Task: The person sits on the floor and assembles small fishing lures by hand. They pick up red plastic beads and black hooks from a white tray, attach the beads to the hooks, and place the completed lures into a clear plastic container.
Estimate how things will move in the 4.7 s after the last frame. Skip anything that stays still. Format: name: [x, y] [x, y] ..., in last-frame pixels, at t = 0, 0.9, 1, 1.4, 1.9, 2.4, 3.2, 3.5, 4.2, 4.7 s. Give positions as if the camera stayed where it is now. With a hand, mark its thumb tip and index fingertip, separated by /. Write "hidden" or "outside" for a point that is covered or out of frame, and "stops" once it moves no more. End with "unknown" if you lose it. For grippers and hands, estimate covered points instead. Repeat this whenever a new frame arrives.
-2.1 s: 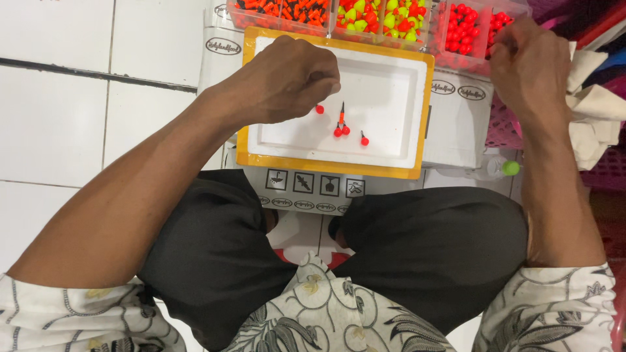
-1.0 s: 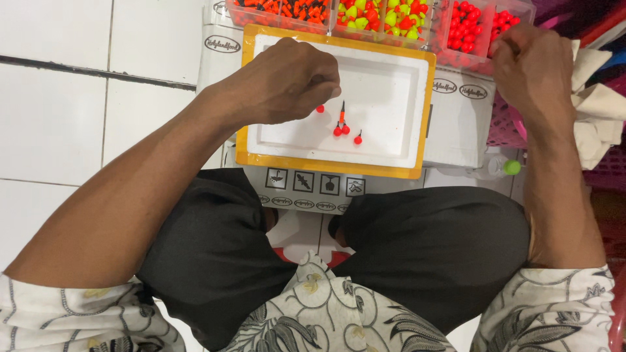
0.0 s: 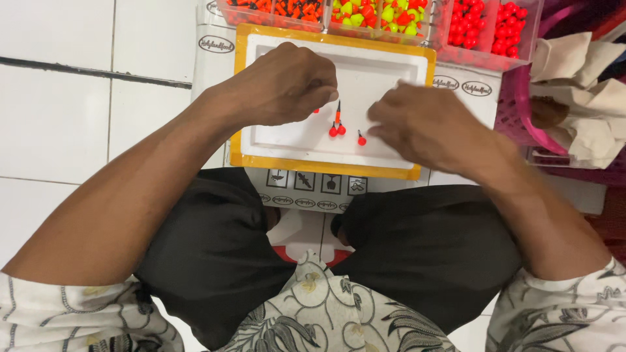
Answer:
red bead with black stem: [362, 141] hidden hidden hidden [366, 94] [375, 90] hidden hidden hidden hidden
left hand: [328, 91]/[314, 103] [332, 102]/[325, 111] [335, 106]/[329, 113] [343, 109]/[331, 120] [347, 100]/[337, 105] [343, 96]/[336, 104] [334, 93]/[321, 104] stops
right hand: [371, 131]/[378, 122] [363, 120]/[375, 125] [360, 115]/[367, 119] [363, 107]/[364, 111] [357, 101]/[368, 93] [373, 88]/[379, 88] [510, 26]/[506, 22] [504, 46]/[493, 43] [487, 35]/[486, 39] [482, 33]/[485, 31]

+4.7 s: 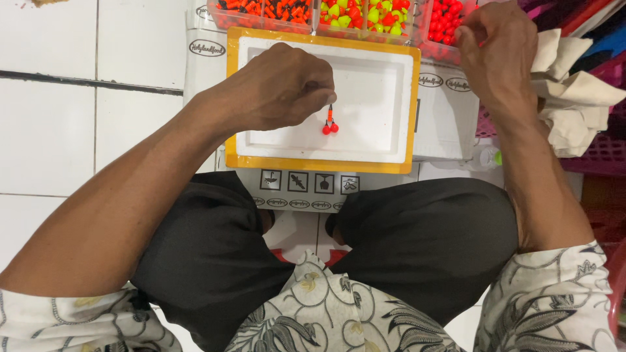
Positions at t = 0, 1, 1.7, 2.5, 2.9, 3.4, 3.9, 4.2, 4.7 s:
red bead with black stem: hidden hidden hidden [306, 109] [306, 109] hidden hidden hidden outside
left hand: [326, 94]/[312, 105] [324, 94]/[310, 105] [323, 94]/[309, 105] [309, 82]/[295, 94] [296, 67]/[283, 78] [283, 63]/[281, 76] [311, 82]/[308, 91] [323, 78]/[325, 88] [327, 84]/[319, 95]
right hand: [463, 32]/[466, 30] [460, 31]/[459, 33] [465, 29]/[464, 40] [453, 21]/[441, 30] [332, 100]/[320, 102] [328, 95]/[318, 110] [346, 82]/[340, 95] [357, 75]/[352, 78] [521, 7]/outside

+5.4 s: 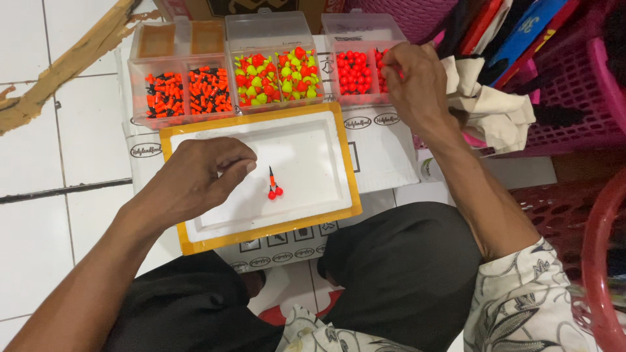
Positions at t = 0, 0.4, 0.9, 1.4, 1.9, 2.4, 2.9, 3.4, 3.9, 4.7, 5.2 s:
red bead with black stem: [279, 192] [279, 192] [279, 192] [279, 192] [278, 182] [277, 172] [276, 163] [273, 165] [270, 164] [264, 162] [280, 142]
orange lure piece with black tip: [272, 178] [272, 178] [272, 178] [272, 178] [268, 174] [271, 161] stops
left hand: [251, 163]/[250, 173] [250, 164]/[251, 174] [248, 165]/[247, 175] [209, 144]/[217, 150] [218, 150]/[219, 158] [218, 152]/[223, 162] [241, 162]/[248, 166] [242, 165]/[253, 171] [246, 168]/[257, 171] [252, 163]/[258, 161] [253, 161]/[261, 160]
right hand: [388, 70]/[387, 68] [389, 71]/[383, 70] [385, 71]/[380, 73] [363, 74]/[356, 82] [277, 177]/[269, 184] [286, 160]/[275, 153] [284, 159]/[286, 156] [285, 161]/[286, 161] [274, 165]/[274, 166] [270, 166]/[261, 160] [285, 145]/[276, 137]

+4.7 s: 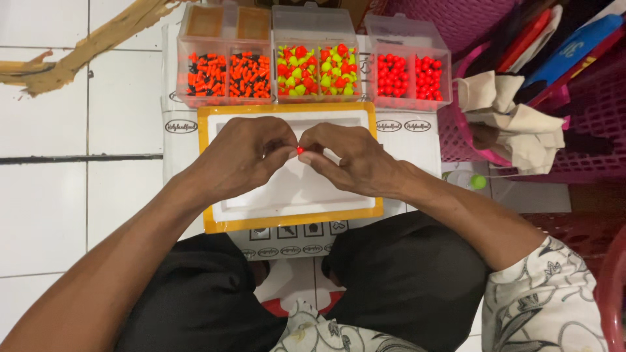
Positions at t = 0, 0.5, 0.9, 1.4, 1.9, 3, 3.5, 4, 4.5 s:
red bead with black stem: [300, 151] [319, 132] [447, 48] hidden hidden hidden hidden hidden hidden
left hand: [289, 150]/[294, 149] [291, 148]/[298, 148] [289, 148]/[289, 155] [279, 148]/[279, 157] [280, 150]/[280, 157] [274, 146]/[271, 155] [267, 138]/[266, 144] [266, 150]/[273, 147] [272, 149]/[282, 153]
right hand: [307, 155]/[299, 148] [324, 136]/[316, 127] [445, 51]/[449, 43] [456, 65]/[452, 64] [448, 71]/[450, 68] [444, 72]/[434, 59] [292, 157]/[280, 154] [283, 157]/[283, 156] [322, 114]/[319, 112]

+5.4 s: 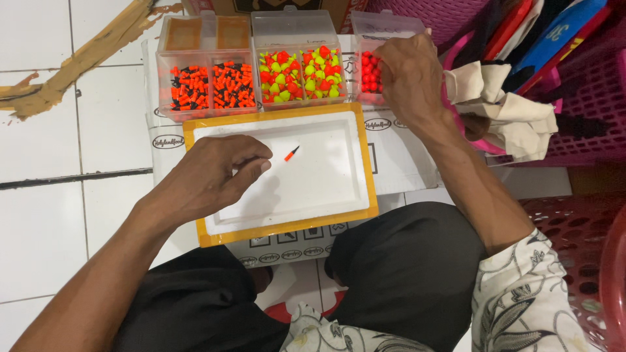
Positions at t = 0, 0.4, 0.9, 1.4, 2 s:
left hand: [265, 163]/[267, 167] [263, 163]/[266, 166] [240, 142]/[247, 146] [213, 128]/[224, 123] [255, 167]/[265, 157]
right hand: [395, 60]/[381, 61] [397, 63]/[383, 69] [371, 84]/[363, 97] [304, 164]/[286, 155] [284, 167]/[275, 170]

